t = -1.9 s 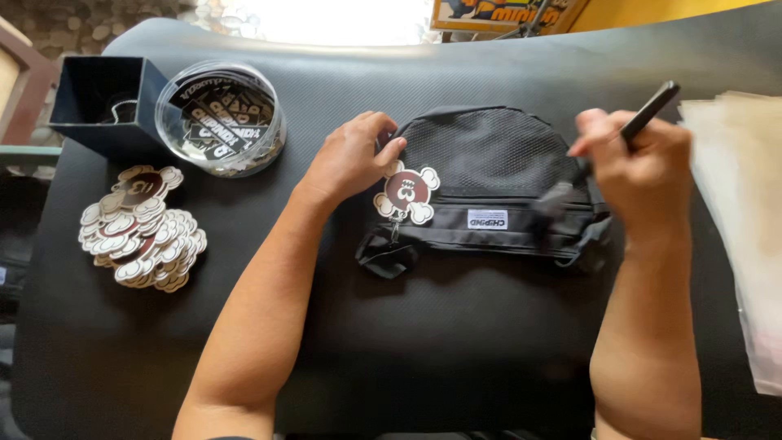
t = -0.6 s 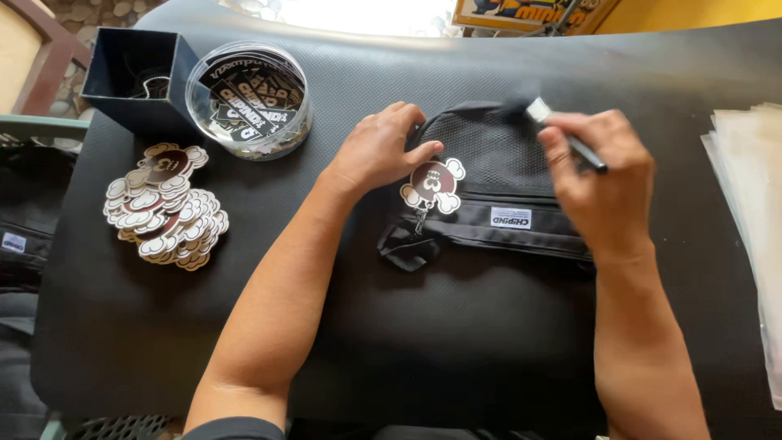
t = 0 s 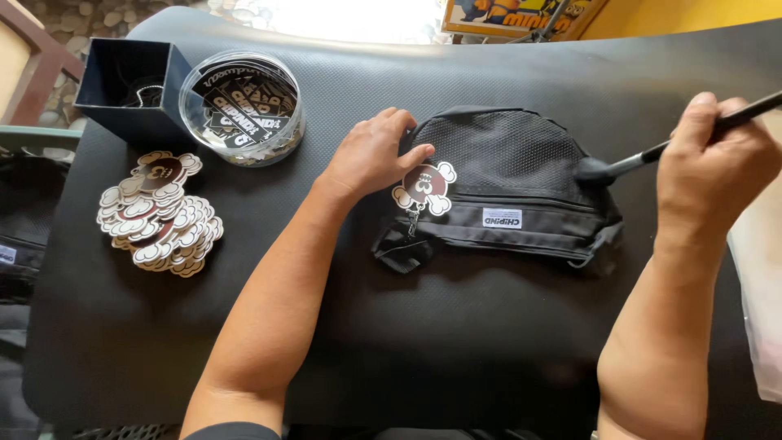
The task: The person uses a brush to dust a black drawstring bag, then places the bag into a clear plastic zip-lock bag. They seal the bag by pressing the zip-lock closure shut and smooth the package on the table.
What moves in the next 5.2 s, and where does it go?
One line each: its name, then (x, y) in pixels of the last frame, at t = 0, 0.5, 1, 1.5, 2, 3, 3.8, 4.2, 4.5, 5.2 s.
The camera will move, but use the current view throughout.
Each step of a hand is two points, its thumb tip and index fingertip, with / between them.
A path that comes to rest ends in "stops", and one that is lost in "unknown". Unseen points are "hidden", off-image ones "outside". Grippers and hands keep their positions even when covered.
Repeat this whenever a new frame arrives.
black pouch bag with skull tag: (501, 187) (503, 188) (500, 188) (498, 187) (499, 186) (509, 161) (518, 147) (512, 125) (490, 173) (480, 174)
black-handled dusting brush: (678, 141) (626, 170) (623, 147) (539, 137) (613, 163) hidden (718, 125) (702, 117) (721, 102) (507, 144)
left hand: (431, 150)/(411, 132) (430, 150)/(412, 133) (429, 150)/(411, 133) (426, 148)/(411, 130) (429, 146)/(412, 117) (419, 107)/(440, 86) (426, 112)/(429, 89) (393, 64)/(394, 76) (408, 99)/(407, 110) (391, 112)/(370, 125)
right hand: (713, 97)/(693, 135) (622, 109)/(609, 161) (604, 106)/(598, 123) (532, 137)/(525, 134) (593, 123)/(581, 139) (496, 194)/(472, 156) (699, 100)/(703, 78) (767, 94)/(690, 56) (707, 92)/(688, 93) (508, 141)/(511, 143)

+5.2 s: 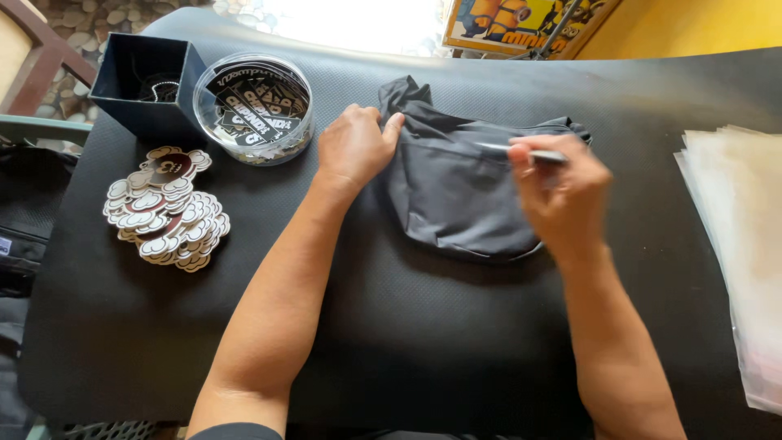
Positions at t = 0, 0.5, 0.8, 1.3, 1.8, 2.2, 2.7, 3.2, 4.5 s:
black-handled dusting brush: (513, 152) (592, 155) (557, 168) (500, 195) (497, 184) (485, 158) (646, 172) (626, 150) (605, 147)
left hand: (399, 118)/(377, 130) (409, 129)/(376, 125) (411, 146)/(373, 121) (400, 157)/(371, 116) (393, 156)/(382, 137) (395, 155)/(384, 136) (399, 152)/(381, 133) (406, 147)/(380, 132) (396, 144)/(372, 130)
right hand: (515, 148)/(517, 151) (608, 135)/(595, 160) (572, 142)/(558, 162) (510, 179)/(506, 180) (513, 178)/(498, 180) (507, 161)/(488, 156) (693, 130)/(657, 146) (656, 111)/(632, 126) (632, 136)/(619, 139)

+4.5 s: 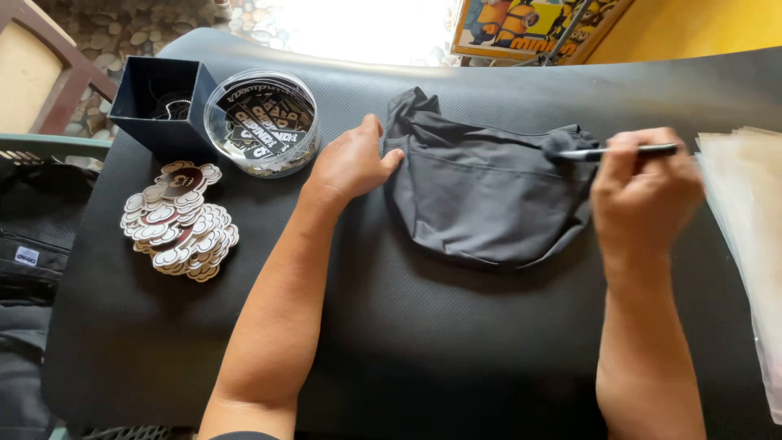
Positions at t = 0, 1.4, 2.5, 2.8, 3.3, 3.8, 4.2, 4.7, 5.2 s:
black pouch bag with skull tag: (489, 187) (503, 182) (386, 249) (486, 240) (490, 249) (489, 245) (492, 238) stops
black-handled dusting brush: (608, 153) (643, 193) (534, 256) (607, 216) (543, 170) (547, 164) (620, 188) (607, 181) (603, 195)
left hand: (400, 153)/(376, 140) (396, 136)/(397, 119) (371, 101)/(386, 103) (402, 125)/(411, 122) (455, 167)/(435, 140) (445, 166)/(424, 144) (446, 153)/(424, 139) (446, 159)/(431, 144) (445, 167)/(431, 145)
right hand: (636, 141)/(623, 145) (618, 138)/(639, 136) (472, 206)/(468, 187) (555, 178)/(562, 172) (511, 169)/(531, 156) (530, 160)/(531, 153) (625, 132)/(598, 149) (639, 142)/(606, 128) (655, 138)/(600, 187)

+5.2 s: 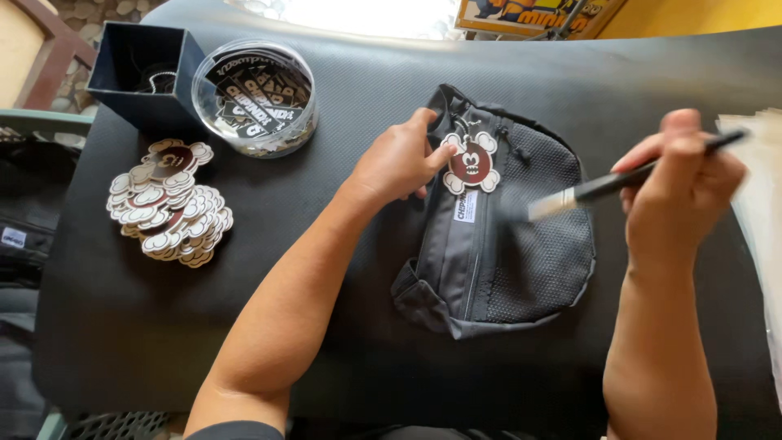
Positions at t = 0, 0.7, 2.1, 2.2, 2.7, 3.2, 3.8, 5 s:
black pouch bag with skull tag: (502, 220) (502, 222) (500, 221) (499, 220) (501, 221) (493, 237) stops
black-handled dusting brush: (623, 181) (600, 150) (543, 166) (572, 175) (554, 192) (507, 154) (359, 147) (336, 159)
left hand: (453, 148)/(437, 124) (455, 154)/(439, 122) (453, 162)/(440, 126) (454, 161)/(441, 127) (457, 160)/(441, 127) (515, 168)/(517, 132) (358, 145)/(342, 133) (448, 149)/(426, 108)
right hand: (686, 119)/(620, 172) (643, 128)/(601, 149) (567, 141)/(546, 161) (619, 139)/(577, 164) (589, 137)/(564, 171) (528, 157)/(519, 149) (580, 118)/(567, 119) (767, 403)/outside

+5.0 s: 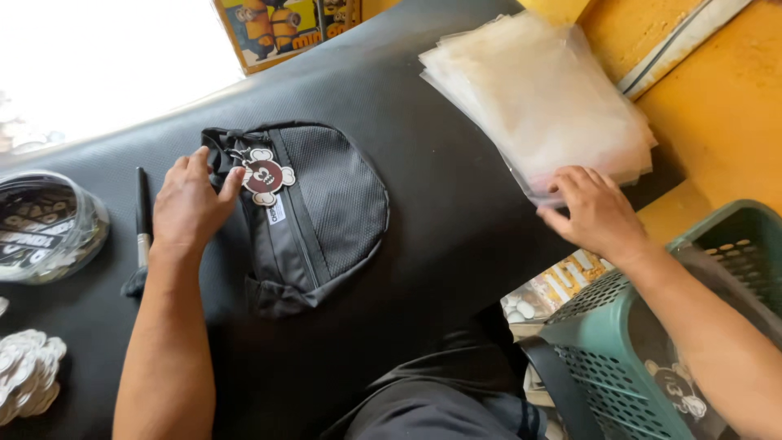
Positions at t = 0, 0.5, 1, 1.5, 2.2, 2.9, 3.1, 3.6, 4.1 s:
black pouch bag with skull tag: (312, 214) (312, 214) (312, 214) (332, 218) (440, 244) (472, 232) (470, 233) (472, 231) (470, 238)
clear plastic zip-lock bag: (544, 108) (548, 106) (389, 122) (347, 126) (305, 143) (283, 174) (282, 176) (280, 167) (281, 168)
left hand: (241, 173)/(205, 153) (272, 166)/(257, 149) (326, 152)/(324, 163) (276, 142)/(258, 133) (231, 176)/(219, 158) (299, 275)/(281, 243) (311, 262)/(298, 258) (301, 243)/(293, 243) (318, 239)/(305, 240)
right hand: (542, 213)/(551, 192) (522, 140)/(521, 132) (362, 182)/(353, 179) (378, 219)/(403, 200) (496, 240)/(505, 207) (526, 242)/(542, 219) (516, 239)/(541, 216) (516, 231)/(538, 225) (513, 238)/(513, 221)

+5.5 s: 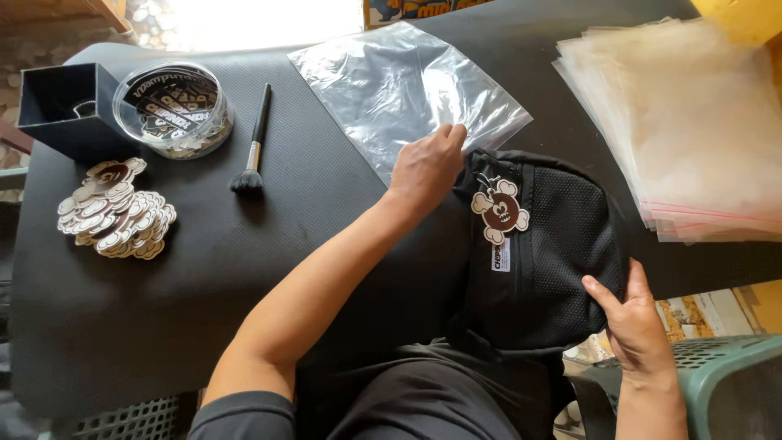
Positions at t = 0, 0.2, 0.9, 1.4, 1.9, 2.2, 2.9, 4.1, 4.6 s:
black pouch bag with skull tag: (538, 251) (525, 255) (470, 219) (450, 189) (441, 165) (437, 156) (434, 158) (431, 147) (434, 138)
clear plastic zip-lock bag: (409, 104) (411, 106) (426, 101) (418, 99) (418, 101) (412, 99) (418, 103) (419, 94) (423, 96)
left hand: (454, 149)/(452, 150) (468, 156)/(459, 149) (446, 167)/(449, 168) (435, 172)/(440, 172) (422, 173)/(434, 172) (422, 174)/(436, 174) (412, 270)/(386, 198) (382, 202)/(377, 180) (381, 199)/(382, 193)
right hand: (588, 278)/(605, 246) (579, 273)/(593, 245) (527, 231)/(531, 211) (501, 210)/(511, 189) (496, 199)/(507, 174) (496, 192)/(501, 167) (507, 166)/(514, 146) (417, 257)/(387, 224) (422, 229)/(403, 218)

